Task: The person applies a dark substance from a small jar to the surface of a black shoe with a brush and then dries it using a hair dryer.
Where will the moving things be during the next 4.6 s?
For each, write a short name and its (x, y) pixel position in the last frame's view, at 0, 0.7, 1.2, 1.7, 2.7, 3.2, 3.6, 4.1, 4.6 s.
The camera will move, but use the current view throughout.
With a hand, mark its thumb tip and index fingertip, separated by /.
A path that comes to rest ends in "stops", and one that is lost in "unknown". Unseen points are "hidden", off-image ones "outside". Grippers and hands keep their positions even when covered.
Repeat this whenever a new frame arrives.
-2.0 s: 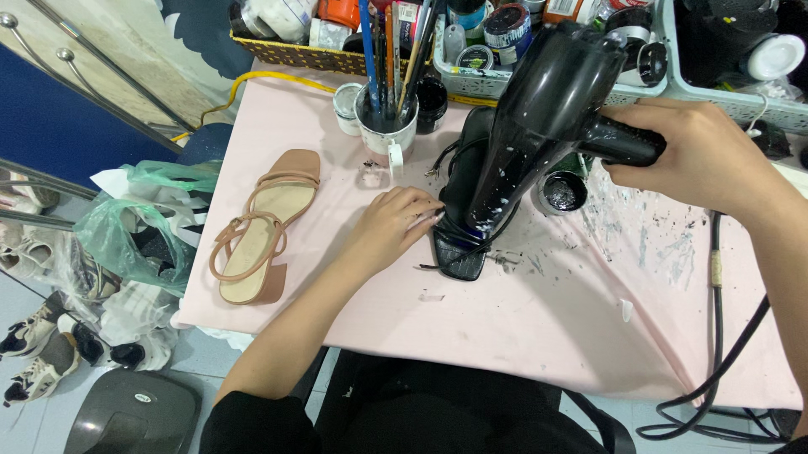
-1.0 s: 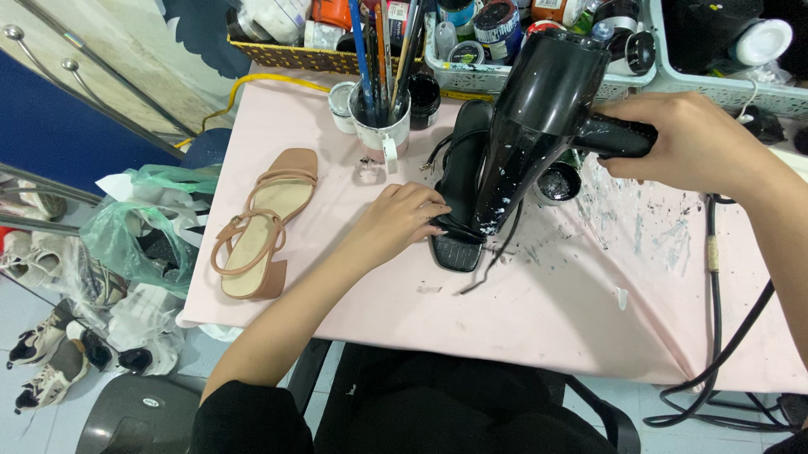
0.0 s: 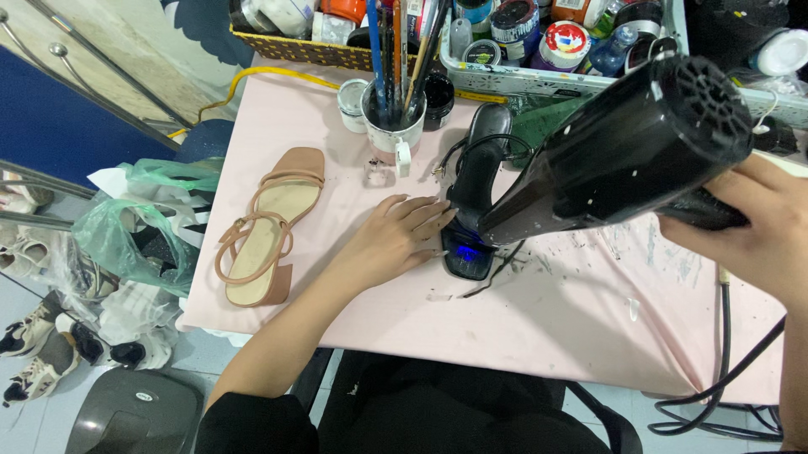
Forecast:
black hair dryer: (631, 158) (582, 165) (578, 166) (631, 164) (648, 152) (625, 168) (613, 170) (600, 174) (610, 189)
left hand: (431, 258)/(448, 215) (403, 212)/(409, 208) (399, 205)/(404, 230) (413, 217)/(419, 212) (444, 254)/(438, 194) (428, 248)/(420, 209) (433, 241)/(440, 211) (421, 225)/(435, 198) (430, 237)/(440, 216)
right hand: (661, 216)/(669, 175) (614, 211)/(631, 181) (631, 216)/(641, 171) (652, 215)/(670, 181) (664, 209)/(680, 193) (648, 220)/(667, 188) (651, 227)/(668, 189) (640, 222)/(650, 185) (657, 239)/(669, 201)

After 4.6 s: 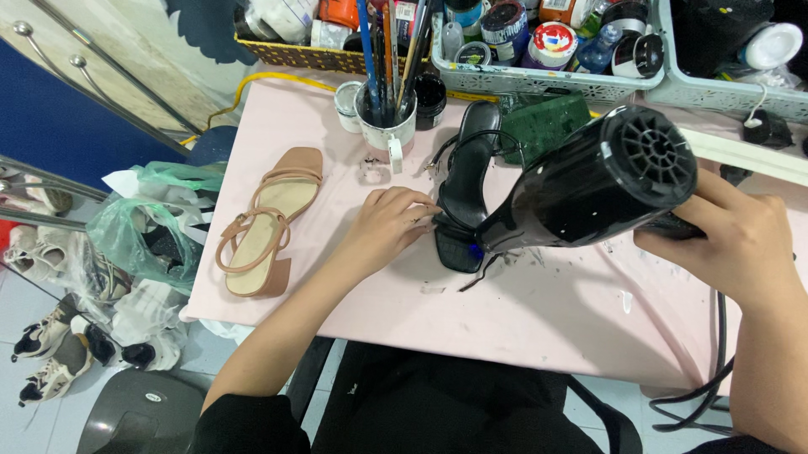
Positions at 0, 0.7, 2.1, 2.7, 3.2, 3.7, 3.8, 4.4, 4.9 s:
black hair dryer: (596, 183) (705, 171) (695, 199) (706, 198) stops
black strappy heeled sandal: (465, 188) (465, 188) (472, 182) (470, 179) (468, 180) (491, 174) (483, 178) (475, 191) (466, 190)
left hand: (426, 234)/(435, 214) (450, 250)/(425, 198) (452, 266)/(450, 182) (446, 261)/(434, 169) (425, 195)/(422, 133) (498, 201)/(486, 143) (499, 203)/(498, 156) (493, 222)/(492, 168) (486, 219)/(491, 169)
right hand: (647, 233)/(656, 194) (691, 237)/(696, 242) (671, 242)/(696, 231) (531, 160)/(506, 106) (532, 211)/(518, 158) (521, 246)/(523, 204) (516, 253)/(518, 209) (524, 232)/(539, 213) (522, 242)/(534, 228)

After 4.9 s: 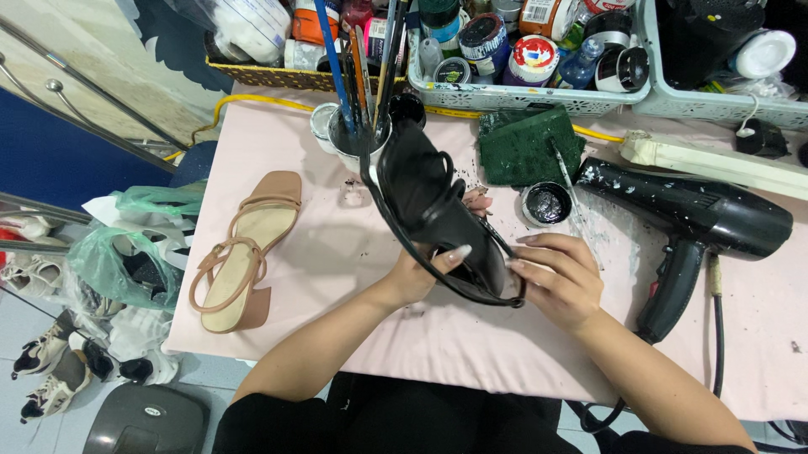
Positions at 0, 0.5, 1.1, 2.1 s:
black strappy heeled sandal: (444, 221) (465, 217) (464, 221) (465, 224)
left hand: (467, 249)/(473, 196) (465, 229)/(491, 222) (473, 229)/(481, 223) (477, 247)/(473, 236)
right hand: (507, 269)/(517, 257) (539, 236)/(540, 226) (531, 254)/(511, 243) (578, 233)/(593, 220)

